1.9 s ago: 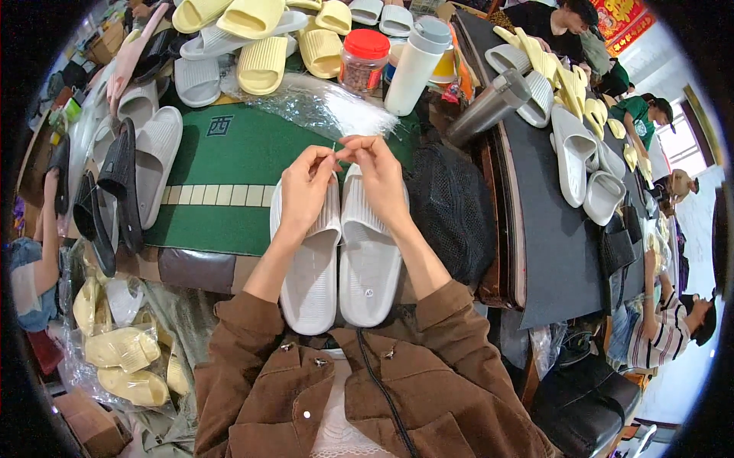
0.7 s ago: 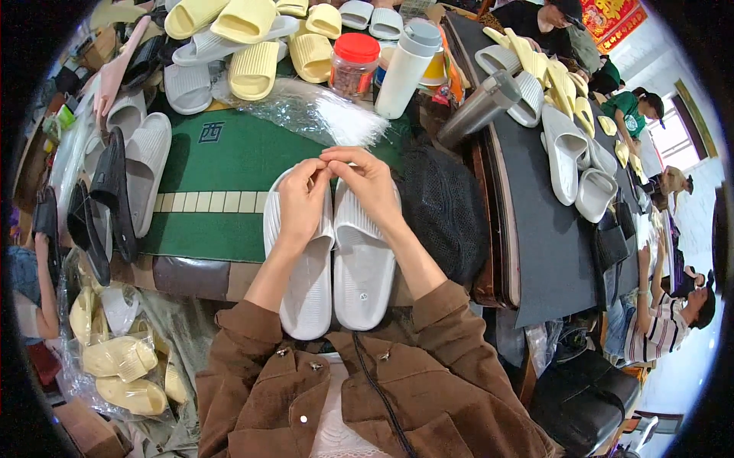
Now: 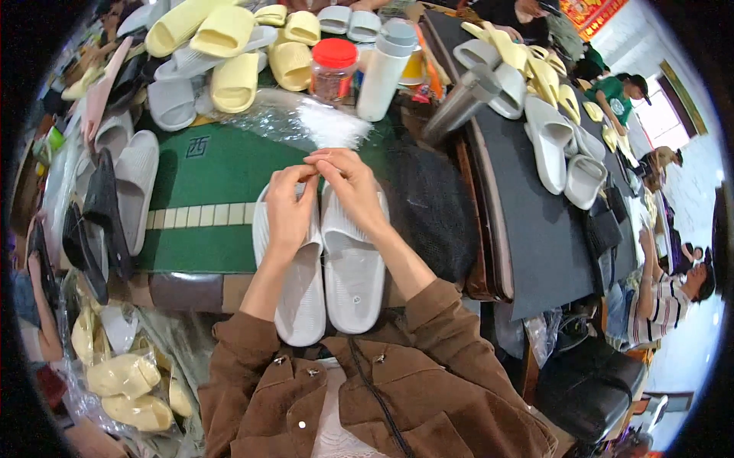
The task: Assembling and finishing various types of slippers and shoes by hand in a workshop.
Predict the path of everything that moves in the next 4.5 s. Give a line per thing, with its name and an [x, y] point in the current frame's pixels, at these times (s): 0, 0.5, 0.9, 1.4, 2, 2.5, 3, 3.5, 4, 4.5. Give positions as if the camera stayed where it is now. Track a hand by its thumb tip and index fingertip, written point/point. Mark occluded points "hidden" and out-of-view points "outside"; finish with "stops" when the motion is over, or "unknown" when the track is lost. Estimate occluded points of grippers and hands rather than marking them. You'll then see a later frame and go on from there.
pair of light grey slippers: [323, 254] [323, 254] [323, 254] [323, 254] [323, 254] [323, 254] [305, 249] [90, 178] [79, 198] [80, 197]
pair of black slippers: [606, 222] [606, 222] [606, 222] [591, 228] [578, 258] [576, 251] [556, 256] [538, 248] [499, 246] [307, 247]
left hand: [314, 180]/[312, 173] [305, 178]/[310, 174] [307, 179]/[311, 175] [304, 182]/[308, 178] [306, 181]/[309, 177] [321, 296]/[326, 271] [325, 257]/[320, 235] [78, 177]/[78, 159] [67, 188]/[59, 169] [253, 253]/[223, 197]
right hand: [320, 166]/[311, 160] [550, 207]/[526, 203] [614, 251]/[633, 245] [593, 239]/[591, 224] [588, 264]/[588, 253] [597, 272]/[594, 254] [580, 263]/[581, 248] [572, 260]/[570, 239] [546, 258]/[539, 225] [311, 223]/[303, 189]

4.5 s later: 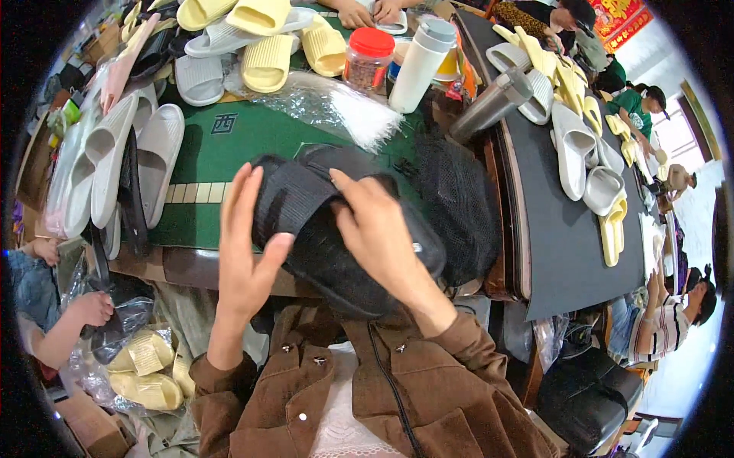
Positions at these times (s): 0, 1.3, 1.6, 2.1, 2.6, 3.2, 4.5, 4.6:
pair of black slippers: [342, 229] [340, 239] [346, 239] [358, 235] [353, 229] stops
thin clear plastic tie: hidden hidden hidden [375, 136] [369, 135] [418, 235] [377, 316] [376, 313]
left hand: [282, 231]/[258, 171] [312, 221]/[320, 191] [322, 221]/[331, 192] [335, 219]/[343, 197] [336, 195]/[342, 175] [317, 234]/[328, 221] [336, 300]/[346, 281] [333, 297]/[342, 277]
right hand: [343, 206]/[339, 171] [660, 141]/[649, 83] [414, 130]/[400, 128] [380, 138]/[373, 134] [387, 139]/[379, 135] [534, 209]/[511, 210] [379, 240]/[360, 232] [387, 236]/[369, 224]

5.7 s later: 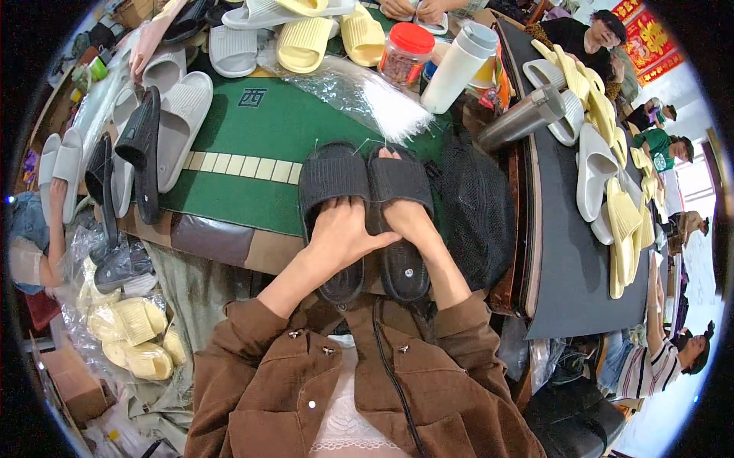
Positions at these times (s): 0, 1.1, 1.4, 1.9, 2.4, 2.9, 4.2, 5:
pair of black slippers: [367, 220] [369, 231] [368, 233] stops
thin clear plastic tie: [367, 229] [387, 145] [377, 148] [308, 164] [302, 165] [364, 149] [368, 141] [370, 141]
left hand: [393, 237]/[356, 196] [381, 233]/[357, 220] [383, 235]/[358, 220] [385, 235]/[361, 222] [380, 233]/[356, 218] [364, 249]/[352, 226] [363, 138]/[361, 140] [366, 144]/[364, 144]
right hand: [385, 186]/[381, 155] [392, 144]/[391, 136] [380, 141]/[373, 133] [309, 163]/[314, 157] [304, 167]/[306, 163] [367, 134]/[368, 136] [380, 141]/[379, 135] [375, 143]/[373, 138]

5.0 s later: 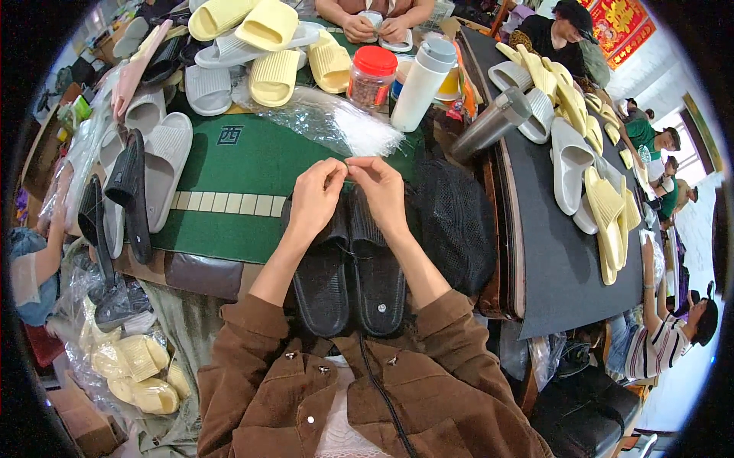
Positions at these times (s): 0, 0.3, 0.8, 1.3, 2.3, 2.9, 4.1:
pair of yellow slippers: [610, 215] [610, 215] [610, 215] [610, 215] [605, 212] [593, 242] [570, 250]
thin clear plastic tie: [346, 167] [347, 166] [346, 167] [348, 183] [345, 184] [347, 184] hidden
left hand: [342, 171]/[341, 171] [343, 173]/[341, 173] [342, 173]/[341, 163] [338, 177]/[342, 169] [338, 177]/[341, 176] [339, 177]/[342, 176] [334, 284]/[341, 271]
right hand: [351, 169]/[349, 164] [353, 169]/[350, 164] [352, 166]/[350, 164] [391, 149]/[382, 149] [616, 213]/[625, 204] [604, 243]/[605, 226] [588, 264]/[588, 251]

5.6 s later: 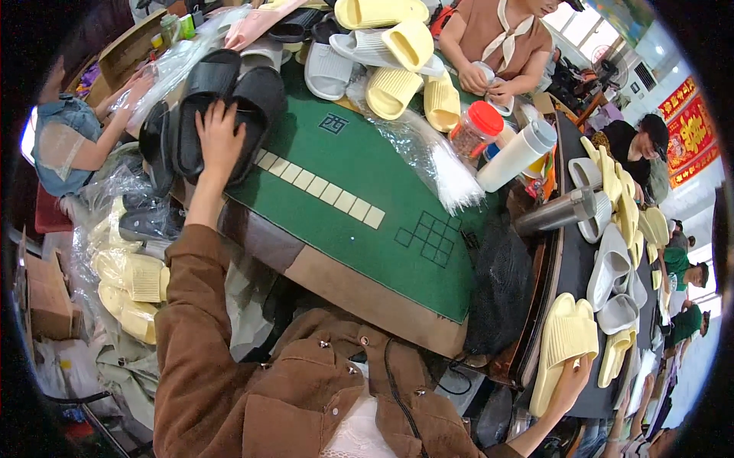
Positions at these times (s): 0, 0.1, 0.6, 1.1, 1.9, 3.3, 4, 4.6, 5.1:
pair of black slippers: [224, 117] [226, 110] [236, 119] [244, 123] stops
pair of yellow slippers: [567, 343] [567, 346] [538, 321] [420, 249] [412, 261] [410, 275] stops
thin clear plastic tie: hidden hidden hidden hidden hidden [462, 195] [463, 248] [473, 337] [409, 299]
left hand: [238, 123]/[233, 102] [236, 115]/[231, 95] [241, 133]/[248, 113] [299, 175]/[306, 158] [431, 254]/[442, 224] [417, 227]/[424, 218] [453, 241]/[463, 234] [373, 305]/[387, 297] [374, 304]/[385, 279]
right hand: [572, 358]/[580, 350] [573, 359]/[580, 352] [550, 339]/[558, 320] [436, 253]/[441, 250] [642, 357]/[634, 346] [465, 200]/[461, 196] [497, 248]/[481, 234] [556, 310]/[561, 281] [440, 311]/[438, 301]

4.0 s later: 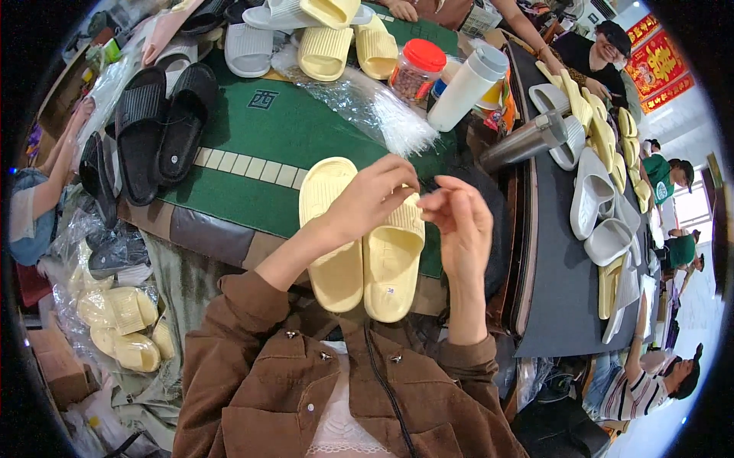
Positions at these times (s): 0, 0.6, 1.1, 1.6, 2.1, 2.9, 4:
thin clear plastic tie: [417, 197] [447, 294] [374, 263] [365, 249] [364, 246] [365, 238] [372, 170]
left hand: [406, 192]/[415, 182] [333, 280]/[343, 269] [339, 276]/[342, 248] [363, 263]/[345, 212] [379, 271]/[350, 211] [374, 245]/[350, 221] [379, 266]/[365, 240]
right hand: [455, 191]/[434, 179] [538, 249]/[539, 216] [411, 269]/[407, 258] [376, 242]/[374, 217] [377, 216]/[381, 180] [381, 246]/[379, 240] [379, 155]/[372, 168]

